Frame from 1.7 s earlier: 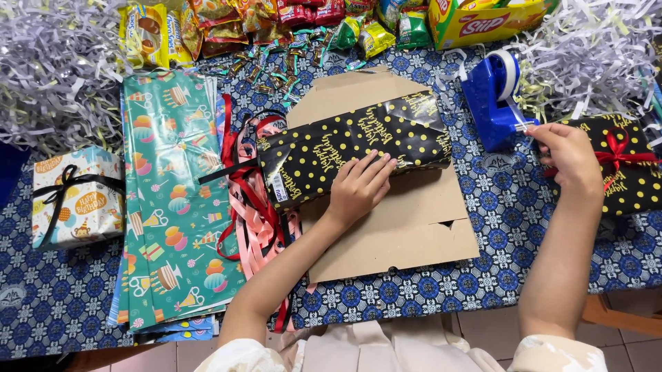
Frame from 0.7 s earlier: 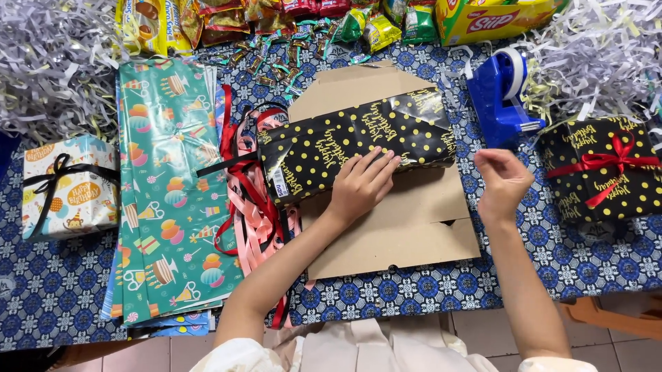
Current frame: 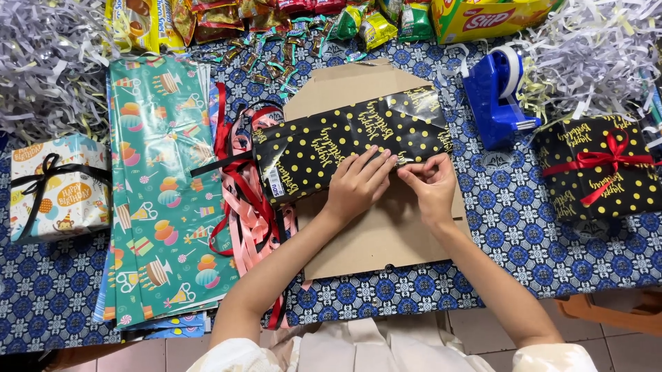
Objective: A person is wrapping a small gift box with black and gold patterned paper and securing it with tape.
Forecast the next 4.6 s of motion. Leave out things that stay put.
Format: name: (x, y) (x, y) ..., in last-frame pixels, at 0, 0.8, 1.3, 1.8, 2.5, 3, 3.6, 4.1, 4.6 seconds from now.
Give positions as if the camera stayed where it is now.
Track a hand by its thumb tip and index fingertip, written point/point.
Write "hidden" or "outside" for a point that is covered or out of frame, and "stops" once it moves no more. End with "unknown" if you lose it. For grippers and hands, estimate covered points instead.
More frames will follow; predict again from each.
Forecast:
right hand: (399, 167)/(426, 167) (400, 167)/(426, 167) (404, 169)/(420, 174) (402, 171)/(418, 175) (401, 173)/(418, 173) (399, 168)/(415, 172) (401, 167)/(415, 172) (405, 164)/(421, 174) (399, 171)/(399, 161)

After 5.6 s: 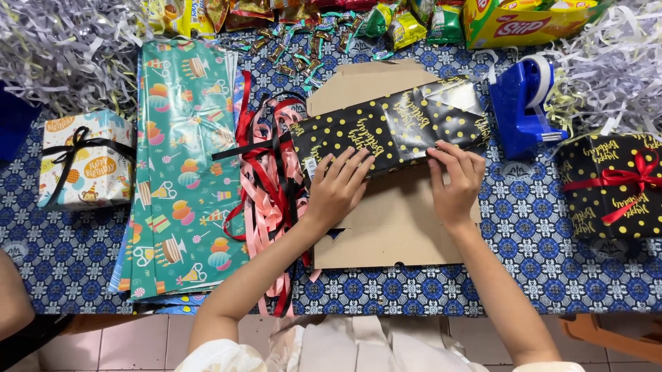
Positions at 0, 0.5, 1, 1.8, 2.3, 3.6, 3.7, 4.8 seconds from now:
gift box in black and gold polka-dot paper, no ribbon: (389, 129) (394, 119) (394, 119) (395, 118) (397, 117) (395, 115) stops
right hand: (428, 157)/(429, 149) (400, 152)/(397, 144) (391, 163)/(398, 145) (458, 138)/(470, 118) (556, 126)/(554, 134) (543, 155)/(541, 159) (557, 157)/(553, 157) (371, 179)/(385, 155)

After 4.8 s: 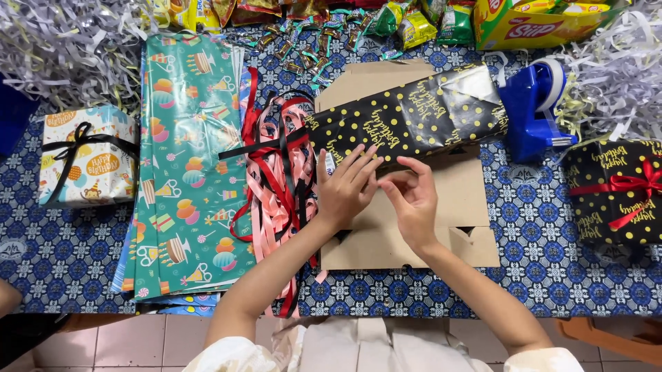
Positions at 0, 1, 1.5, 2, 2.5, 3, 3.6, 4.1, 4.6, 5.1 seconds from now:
gift box in black and gold polka-dot paper, no ribbon: (405, 117) (404, 119) (406, 119) (396, 121) (399, 128) (394, 138) (376, 133) (386, 133) stops
left hand: (376, 171)/(383, 157) (373, 174)/(373, 171) (372, 174)/(373, 172) (396, 204)/(400, 186) (362, 137)/(372, 125) (339, 116)/(342, 110) (342, 85)/(344, 84) (347, 82)/(347, 73) (355, 83)/(347, 55) (345, 81)/(326, 60)
right hand: (384, 182)/(399, 157) (382, 169)/(399, 168) (387, 171)/(393, 171) (415, 165)/(425, 153) (421, 160)/(429, 141) (448, 132)/(431, 136) (423, 95)/(421, 94) (439, 86)/(433, 82) (429, 88)/(423, 67) (446, 82)/(469, 60)

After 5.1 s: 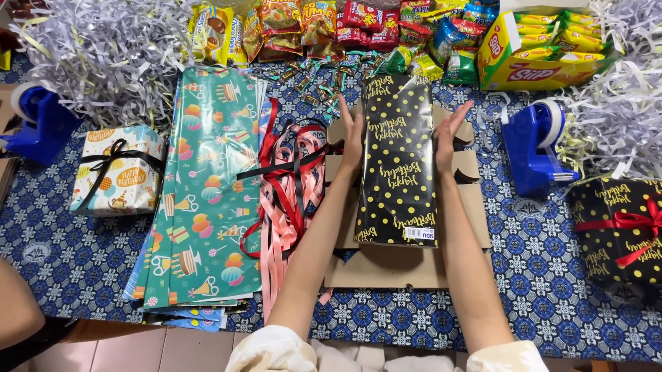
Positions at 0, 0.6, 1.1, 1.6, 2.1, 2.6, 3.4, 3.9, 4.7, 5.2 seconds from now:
gift box in black and gold polka-dot paper, no ribbon: (397, 160) (397, 162) (401, 141) (401, 132) (401, 130) (396, 133) (397, 133) (403, 132) (409, 125) (407, 127)
left hand: (358, 113)/(342, 95) (365, 118)/(366, 104) (370, 117)/(374, 100) (377, 120)/(370, 100) (370, 129)/(366, 110) (359, 142)/(359, 123) (354, 154)/(348, 129) (376, 170)/(369, 150) (385, 173)/(373, 129) (392, 178)/(369, 127)
right hand: (451, 117)/(473, 99) (440, 124)/(435, 105) (450, 120)/(442, 99) (438, 119)/(438, 106) (439, 122)/(440, 107) (443, 136)/(432, 124) (463, 154)/(448, 130) (442, 172)/(440, 142) (454, 167)/(444, 141) (449, 172)/(441, 128)

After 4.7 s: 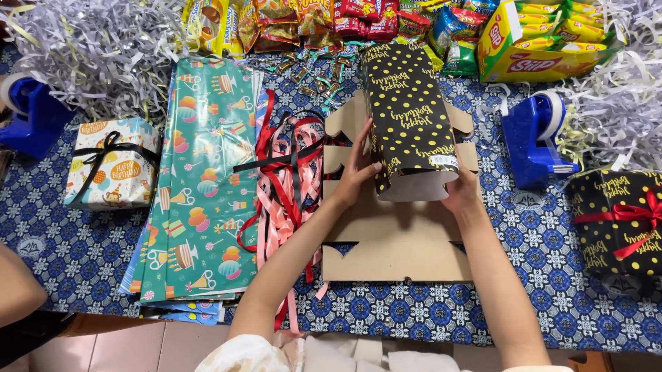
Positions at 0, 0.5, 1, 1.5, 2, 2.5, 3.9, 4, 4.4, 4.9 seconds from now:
left hand: (383, 165)/(371, 120) (390, 171)/(367, 119) (395, 164)/(364, 116) (385, 165)/(360, 120) (383, 159)/(357, 119) (386, 159)/(358, 117) (387, 157)/(355, 118) (387, 158)/(355, 119) (387, 160)/(355, 119) (390, 164)/(362, 120)
right hand: (453, 159)/(443, 133) (449, 165)/(440, 119) (441, 166)/(442, 114) (431, 176)/(438, 118) (411, 182)/(438, 120) (415, 181)/(443, 120) (396, 184)/(441, 125) (395, 184)/(440, 126) (397, 185)/(430, 131) (396, 176)/(436, 132)

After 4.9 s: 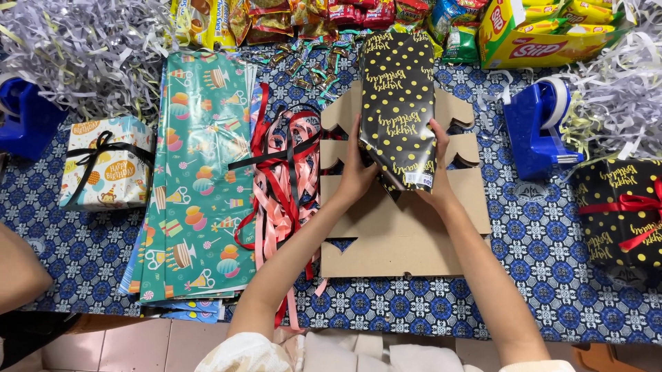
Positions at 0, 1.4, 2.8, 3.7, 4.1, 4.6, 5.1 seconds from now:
left hand: (387, 158)/(356, 113) (386, 201)/(373, 182) (374, 199)/(378, 185) (377, 205)/(382, 192) stops
right hand: (393, 171)/(434, 124) (410, 171)/(439, 125) (404, 193)/(410, 188) (401, 196)/(406, 195) (396, 196)/(396, 197) (405, 193)/(406, 195) (420, 178)/(420, 182)

